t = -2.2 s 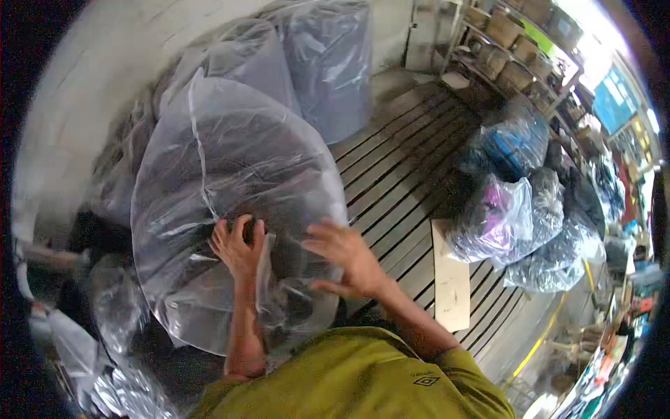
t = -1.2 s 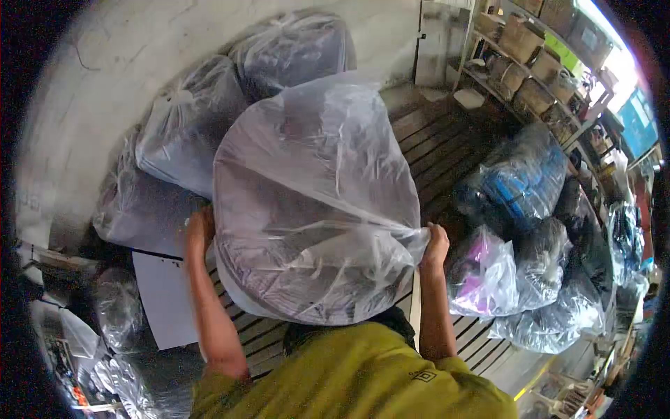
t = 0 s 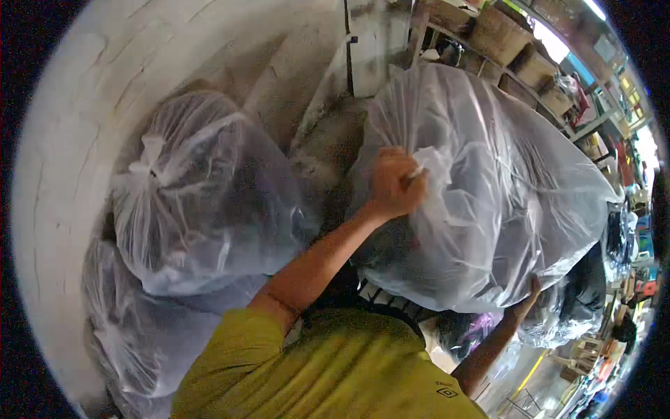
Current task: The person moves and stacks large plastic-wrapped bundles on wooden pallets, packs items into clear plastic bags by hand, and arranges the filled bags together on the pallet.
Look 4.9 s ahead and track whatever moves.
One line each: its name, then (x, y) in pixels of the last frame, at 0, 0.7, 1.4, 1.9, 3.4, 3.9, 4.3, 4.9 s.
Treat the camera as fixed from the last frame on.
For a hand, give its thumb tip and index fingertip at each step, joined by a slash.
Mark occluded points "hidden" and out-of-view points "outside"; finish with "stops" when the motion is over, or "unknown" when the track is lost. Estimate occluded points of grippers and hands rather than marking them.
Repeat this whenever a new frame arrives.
large grey plastic-wrapped roll: (482, 191) (322, 18) (337, 28) (331, 8) hidden hidden hidden hidden
left hand: (422, 175)/(406, 178) (200, 42)/(192, 46) (294, 31)/(292, 40) (250, 0)/(244, 12) (477, 227)/(479, 236) (508, 326)/(521, 338) (483, 178)/(480, 171) (500, 203)/(499, 206)
right hand: (535, 281)/(531, 272) (412, 48)/(427, 35) (392, 37)/(406, 33) (385, 44)/(398, 40) (395, 275)/(381, 266) (535, 340)/(526, 345) (538, 258)/(538, 267) (389, 296)/(384, 295)

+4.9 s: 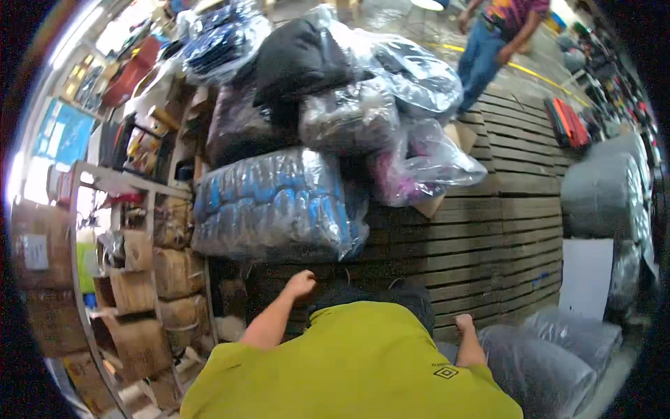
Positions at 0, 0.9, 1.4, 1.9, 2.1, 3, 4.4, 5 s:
large clear bag of black items: (414, 75) (414, 75) (416, 75) (419, 82) (426, 83) (431, 65) (419, 75) (417, 76)
left hand: (312, 282)/(313, 276) (390, 180)/(382, 166) (440, 106)/(432, 102) (439, 131)/(435, 135) (450, 120)/(444, 123) (458, 79)/(451, 84) (461, 65)/(460, 71) (456, 69)/(453, 73)
right hand: (452, 319)/(453, 321) (494, 258)/(493, 257) (468, 303)/(465, 308) (546, 226)/(545, 226) (557, 201)/(555, 202) (532, 103)/(532, 105) (426, 30)/(421, 30) (396, 42)/(393, 46)

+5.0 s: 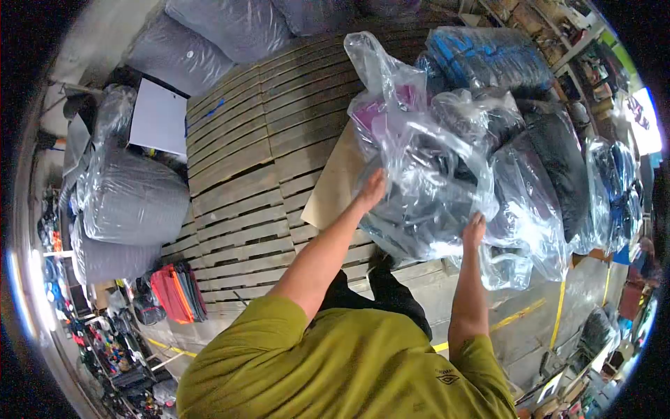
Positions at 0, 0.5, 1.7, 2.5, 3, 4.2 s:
large clear bag of black items: (424, 199) (384, 239) (329, 229) (374, 204) (406, 191) (402, 190)
left hand: (384, 182)/(386, 178) (324, 278)/(321, 273) (236, 284)/(239, 278) (299, 243)/(303, 249) (382, 214)/(385, 190) (434, 242)/(424, 232)
right hand: (476, 212)/(474, 215) (416, 278)/(419, 289) (404, 255)/(405, 252) (469, 233)/(460, 249) (457, 256)/(472, 252) (424, 365)/(420, 364)

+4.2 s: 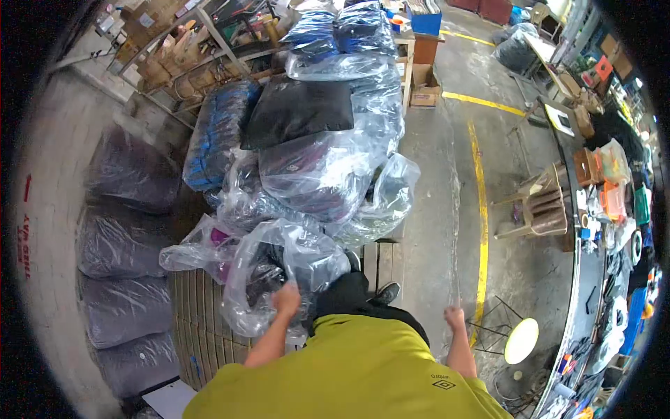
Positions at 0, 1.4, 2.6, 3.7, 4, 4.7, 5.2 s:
black cushion: (298, 111) (278, 129) (533, 351) (516, 349) stops
left hand: (295, 285)/(288, 288) (401, 342)/(390, 353) (568, 332)/(570, 329) (483, 310)/(483, 308) (470, 248)/(464, 251) (409, 110)/(398, 110) (373, 69)/(369, 70)
right hand: (446, 309)/(445, 311) (292, 109)/(289, 106) (555, 363)/(555, 367) (498, 195)/(499, 194) (480, 155)/(479, 156) (411, 19)/(407, 17) (346, 25)/(338, 20)

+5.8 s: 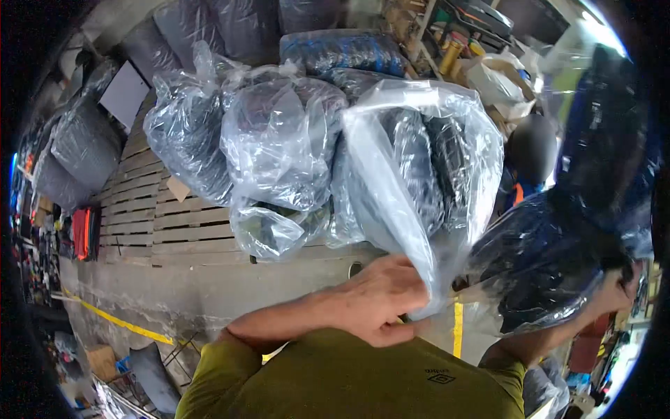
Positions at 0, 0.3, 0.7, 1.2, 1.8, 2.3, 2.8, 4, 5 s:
bunch of plastic-wrapped blue backpacks: (576, 215) (573, 292) (427, 281) (463, 318) (465, 388) (494, 391) (504, 398) (415, 322) (426, 312)
clear bag with rolled rim: (424, 178) (426, 239) (362, 278) (400, 280) (400, 280) (400, 280) (420, 292) (386, 309) (395, 303)
left hand: (415, 304)/(420, 281) (398, 222)/(366, 197) (360, 269)/(359, 265) (354, 312)/(353, 317) (404, 333)/(396, 331) (470, 334)/(463, 329) (471, 325)/(471, 322) (363, 321)/(360, 316) (439, 289)/(433, 282)
right hand: (617, 266)/(629, 257) (585, 339)/(597, 329) (438, 284)/(442, 283) (474, 327)/(474, 330) (479, 392)/(475, 397) (496, 408)/(494, 412) (510, 405)/(507, 410) (408, 330)/(411, 323) (432, 321)/(433, 322)

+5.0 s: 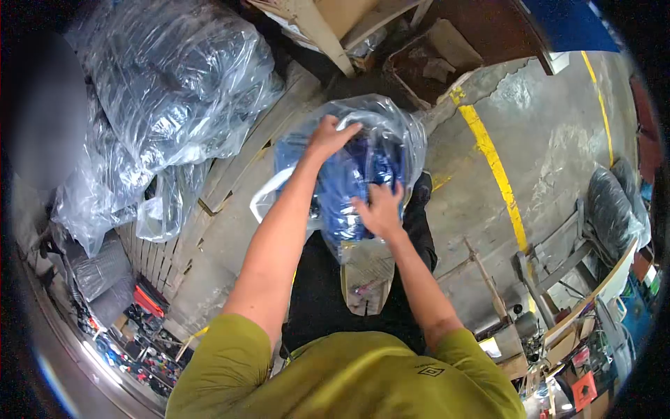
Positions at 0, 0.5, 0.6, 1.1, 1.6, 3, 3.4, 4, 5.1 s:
bunch of plastic-wrapped blue backpacks: (351, 183) (336, 195) (336, 197) (304, 166) (289, 164) (175, 355) (145, 349) (121, 302) (132, 267)
clear bag with rolled rim: (356, 157) (351, 157) (348, 157) (332, 148) (322, 154) (185, 330) (151, 327) (125, 290) (136, 270)
left hand: (350, 130)/(339, 123) (282, 176)/(283, 168) (280, 182)/(271, 170) (265, 195)/(274, 198) (273, 193)/(278, 195) (210, 376)/(212, 380) (158, 368)/(161, 370) (125, 325)/(125, 324) (173, 311)/(178, 310)
right hand: (360, 200)/(371, 195) (385, 182)/(408, 170) (383, 178)/(401, 166) (356, 149)/(359, 155) (353, 194)/(357, 198) (152, 351)/(153, 350) (125, 326)/(125, 329) (111, 281)/(112, 278) (245, 321)/(249, 321)

